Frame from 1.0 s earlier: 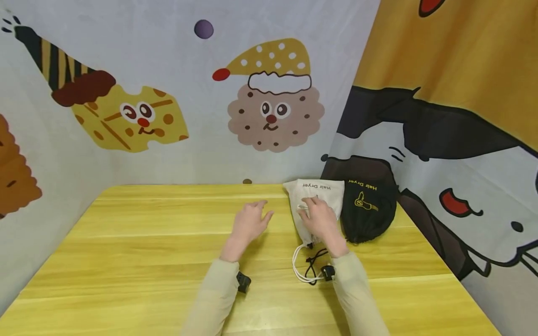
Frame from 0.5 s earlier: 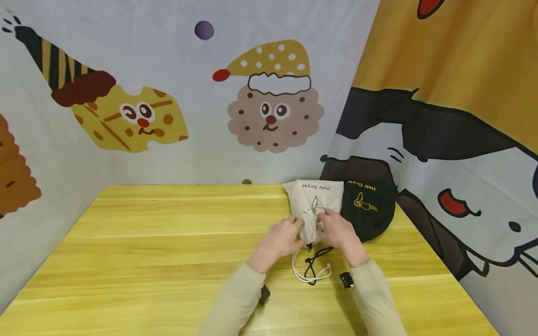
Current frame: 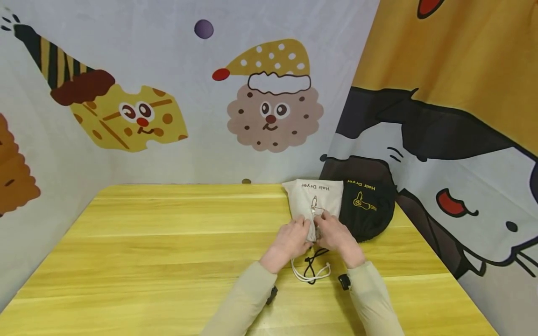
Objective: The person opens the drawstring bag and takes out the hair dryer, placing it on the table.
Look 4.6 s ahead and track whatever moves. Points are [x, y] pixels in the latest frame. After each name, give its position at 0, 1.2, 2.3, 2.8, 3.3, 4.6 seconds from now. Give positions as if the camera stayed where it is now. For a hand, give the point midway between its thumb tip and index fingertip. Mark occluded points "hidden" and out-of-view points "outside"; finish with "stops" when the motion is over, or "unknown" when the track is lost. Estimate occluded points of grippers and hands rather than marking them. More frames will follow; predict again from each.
beige drawstring bag: [314, 204] [308, 204] [272, 201] [255, 203] stops
left hand: [311, 235] [295, 231] [267, 235] [256, 237] [255, 237] [246, 234]
right hand: [317, 235] [306, 233] [275, 233] [260, 235] [263, 236] [271, 229]

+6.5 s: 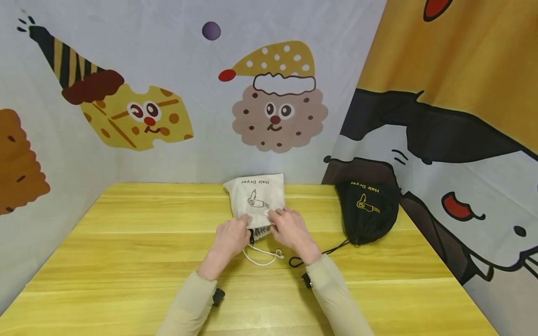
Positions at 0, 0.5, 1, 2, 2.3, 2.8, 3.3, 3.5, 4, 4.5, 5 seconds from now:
left hand: [247, 229] [242, 231] [239, 231] [237, 230] [236, 229] [229, 228] [230, 227] [231, 227] [245, 233] [247, 236] [234, 228]
right hand: [274, 226] [280, 227] [280, 228] [288, 228] [288, 229] [293, 228] [282, 228] [267, 229] [267, 215] [266, 213] [260, 219]

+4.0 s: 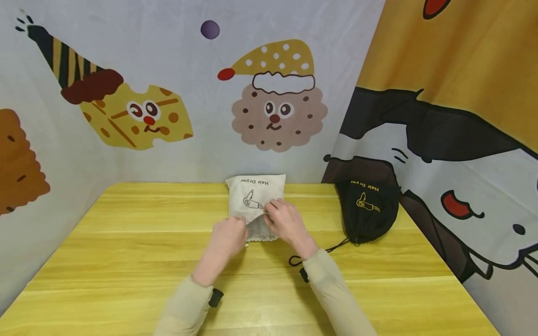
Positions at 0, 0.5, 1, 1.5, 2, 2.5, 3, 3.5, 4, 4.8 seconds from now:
beige drawstring bag: [256, 203] [255, 203] [252, 204] [253, 206] [254, 211] [259, 217] [260, 218] [259, 220] stops
white hair dryer with black cord: hidden hidden hidden hidden [231, 223] [229, 226] [227, 226] [221, 228] stops
left hand: [244, 232] [246, 234] [234, 227] [230, 227] [229, 228] [228, 230] [228, 230] [219, 234] [219, 230] [224, 227]
right hand: [267, 214] [266, 211] [259, 217] [274, 208] [294, 197] [293, 203] [297, 204] [303, 206] [298, 205] [291, 223]

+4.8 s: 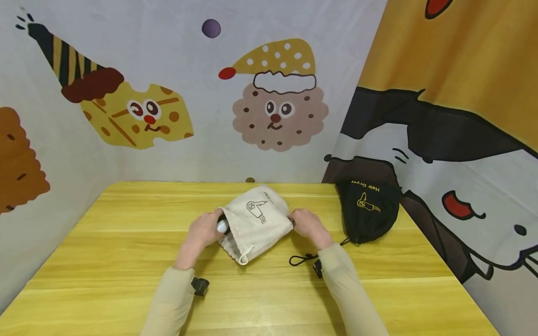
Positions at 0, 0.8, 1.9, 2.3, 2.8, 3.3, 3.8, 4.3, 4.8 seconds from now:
white hair dryer with black cord: [223, 226] [216, 226] [210, 229] [213, 225] [213, 225] [209, 230] [209, 230] [217, 227] [217, 227]
left hand: [224, 226] [216, 229] [210, 232] [213, 226] [213, 226] [203, 236] [203, 238] [210, 234] [210, 237]
right hand: [291, 223] [290, 225] [274, 212] [269, 213] [270, 215] [272, 217] [272, 215] [277, 217] [277, 221]

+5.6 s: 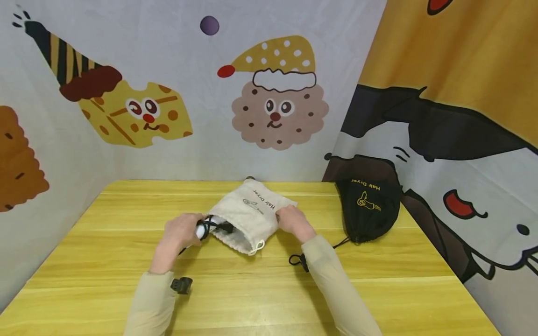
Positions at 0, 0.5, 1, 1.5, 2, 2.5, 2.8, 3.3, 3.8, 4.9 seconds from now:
left hand: [203, 233] [198, 235] [196, 237] [194, 237] [195, 242] [200, 241] [199, 240] [198, 239] [196, 240] [191, 239]

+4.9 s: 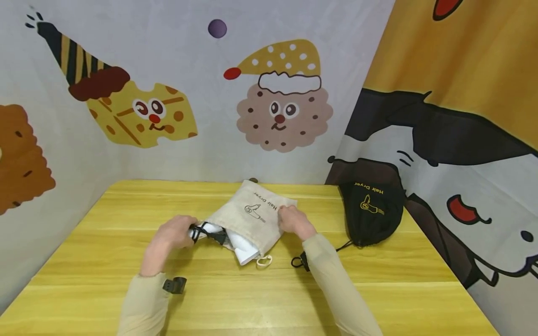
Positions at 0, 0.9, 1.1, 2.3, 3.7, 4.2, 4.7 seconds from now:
beige drawstring bag: [254, 217] [271, 225] [271, 224] [272, 225] [272, 223] [272, 223] [270, 216]
white hair dryer with black cord: [219, 232] [236, 230] [236, 229] [234, 231] [233, 237] [232, 236] [234, 231]
left hand: [195, 239] [215, 226] [214, 227] [206, 238] [208, 254] [209, 250] [210, 248]
right hand: [281, 224] [274, 211] [274, 212] [276, 213] [277, 213] [279, 215] [279, 219]

